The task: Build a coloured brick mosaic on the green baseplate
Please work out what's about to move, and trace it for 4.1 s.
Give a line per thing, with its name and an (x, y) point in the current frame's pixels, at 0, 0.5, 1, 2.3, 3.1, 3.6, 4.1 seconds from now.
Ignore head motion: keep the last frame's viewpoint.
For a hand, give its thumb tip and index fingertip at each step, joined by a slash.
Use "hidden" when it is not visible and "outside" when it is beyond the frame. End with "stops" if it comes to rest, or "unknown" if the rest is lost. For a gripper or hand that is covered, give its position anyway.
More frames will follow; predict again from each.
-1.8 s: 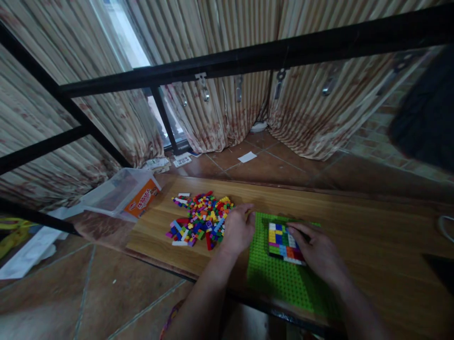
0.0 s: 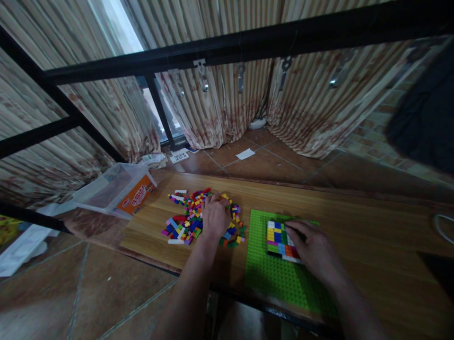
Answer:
small pale brick: hidden (264, 211) (283, 223) (272, 222) hidden hidden hidden
left hand: (226, 209)/(231, 206) (266, 214)/(268, 211) (292, 232)/(292, 220) (271, 226)/(279, 219) (264, 225)/(271, 217) (235, 209)/(239, 204) (213, 208)/(220, 199)
right hand: (289, 229)/(284, 226) (292, 228)/(286, 220) (289, 235)/(284, 226) (285, 229)/(283, 224) (298, 221)/(293, 219) (295, 223)/(292, 222) (294, 224)/(290, 223)

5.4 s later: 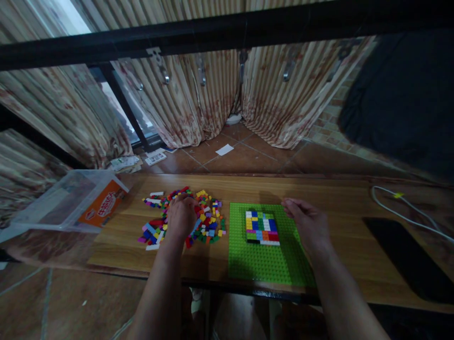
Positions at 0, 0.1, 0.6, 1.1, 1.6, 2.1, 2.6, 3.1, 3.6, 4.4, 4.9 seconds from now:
red brick: hidden hidden hidden (249, 213) (285, 205) (267, 213) stops
left hand: (191, 205)/(198, 206) (189, 208)/(196, 205) (193, 206)/(196, 205) (248, 214)/(250, 212) (244, 206)/(246, 203) (248, 213)/(252, 208) (256, 221)/(268, 213) (256, 223)/(268, 215) (234, 204)/(237, 194) (202, 197)/(204, 190) (211, 202)/(214, 199)
right hand: (286, 201)/(284, 201) (285, 201)/(284, 201) (282, 201)/(280, 202) (257, 221)/(254, 207) (285, 207)/(283, 202) (269, 216)/(264, 210) (268, 215)/(263, 212) (267, 217)/(263, 212) (289, 203)/(284, 201) (224, 235)/(217, 232) (224, 230)/(217, 225)

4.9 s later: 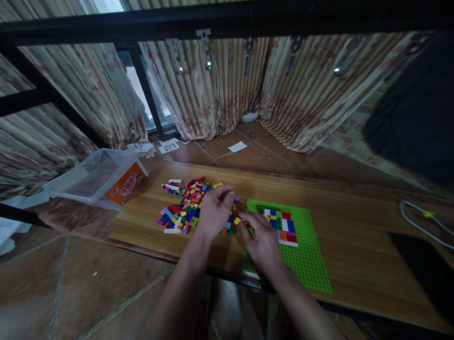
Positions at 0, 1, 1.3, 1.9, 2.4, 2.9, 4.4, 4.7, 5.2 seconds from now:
small yellow brick: (237, 220) hidden hidden hidden hidden (260, 214) hidden hidden hidden
left hand: (234, 193)/(236, 192) (263, 208)/(258, 218) (263, 209)/(260, 218) (262, 209)/(259, 218) (264, 211)/(262, 218) (262, 209)/(264, 212) (269, 212)/(268, 211) (265, 213)/(266, 210) (264, 215)/(265, 211)
right hand: (244, 223)/(236, 217) (306, 212)/(299, 209) (295, 212)/(289, 210) (294, 213)/(287, 211) (293, 212)/(287, 211) (297, 211)/(293, 206) (300, 218)/(297, 216) (300, 219)/(294, 217) (296, 217)/(292, 216)

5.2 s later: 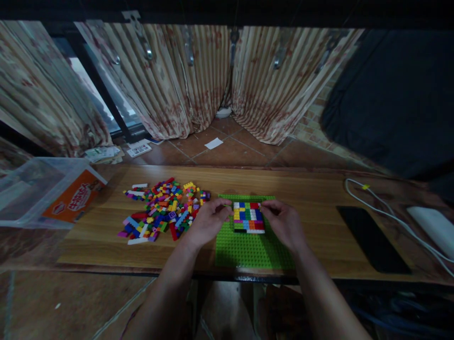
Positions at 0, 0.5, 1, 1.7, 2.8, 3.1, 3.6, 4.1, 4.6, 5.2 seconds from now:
left hand: (232, 209)/(234, 206) (231, 210)/(233, 208) (234, 213)/(235, 209) (234, 216)/(237, 208) (235, 218)/(239, 213) (235, 219)/(242, 212) (188, 201)/(196, 199) (193, 215)/(203, 211) (208, 202)/(200, 198) (216, 201)/(220, 196)
right hand: (262, 207)/(259, 206) (258, 206)/(259, 204) (256, 208)/(256, 205) (256, 205)/(256, 205) (261, 201)/(258, 204) (268, 197)/(265, 200) (266, 198)/(263, 198) (262, 199)/(259, 200) (261, 200)/(258, 200) (253, 202)/(248, 201)

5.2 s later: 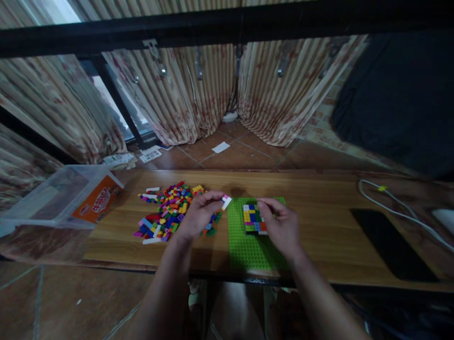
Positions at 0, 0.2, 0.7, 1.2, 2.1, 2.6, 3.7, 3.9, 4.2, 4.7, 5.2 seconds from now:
white brick: (226, 203) (240, 209) (244, 208) (244, 207) (248, 209) (248, 212) hidden hidden (191, 209) stops
long yellow brick: hidden hidden hidden (239, 207) (244, 208) (247, 209) (231, 211) (211, 206) (194, 199) (189, 202) (189, 204)
tiny white brick: hidden hidden hidden hidden hidden (251, 224) hidden hidden hidden hidden (207, 257)
left hand: (224, 203)/(227, 198) (241, 210)/(244, 204) (248, 215)/(246, 204) (243, 213)/(245, 199) (254, 217)/(253, 200) (257, 219)/(252, 211) (235, 214)/(236, 208) (216, 207)/(216, 204) (194, 195)/(194, 197) (186, 199)/(187, 196) (184, 196)/(189, 194)
right hand: (260, 204)/(255, 202) (246, 211)/(243, 204) (248, 210)/(247, 211) (248, 208)/(246, 209) (250, 210)/(247, 208) (255, 205)/(252, 219) (235, 206)/(234, 215) unknown

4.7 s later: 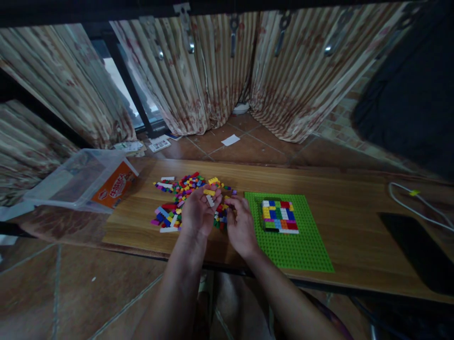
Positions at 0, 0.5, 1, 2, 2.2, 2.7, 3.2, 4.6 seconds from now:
white brick: (210, 200) (208, 202) (216, 201) (233, 200) (244, 205) (280, 206) (304, 211) (292, 212)
tiny white brick: hidden (228, 250) (230, 241) (235, 226) hidden hidden hidden hidden
right hand: (231, 209)/(223, 202) (237, 212)/(231, 211) (229, 238)/(224, 241) (242, 221)/(237, 223) (247, 217)/(244, 216) (284, 212)/(280, 210) (309, 213)/(306, 214) (303, 205)/(299, 212)

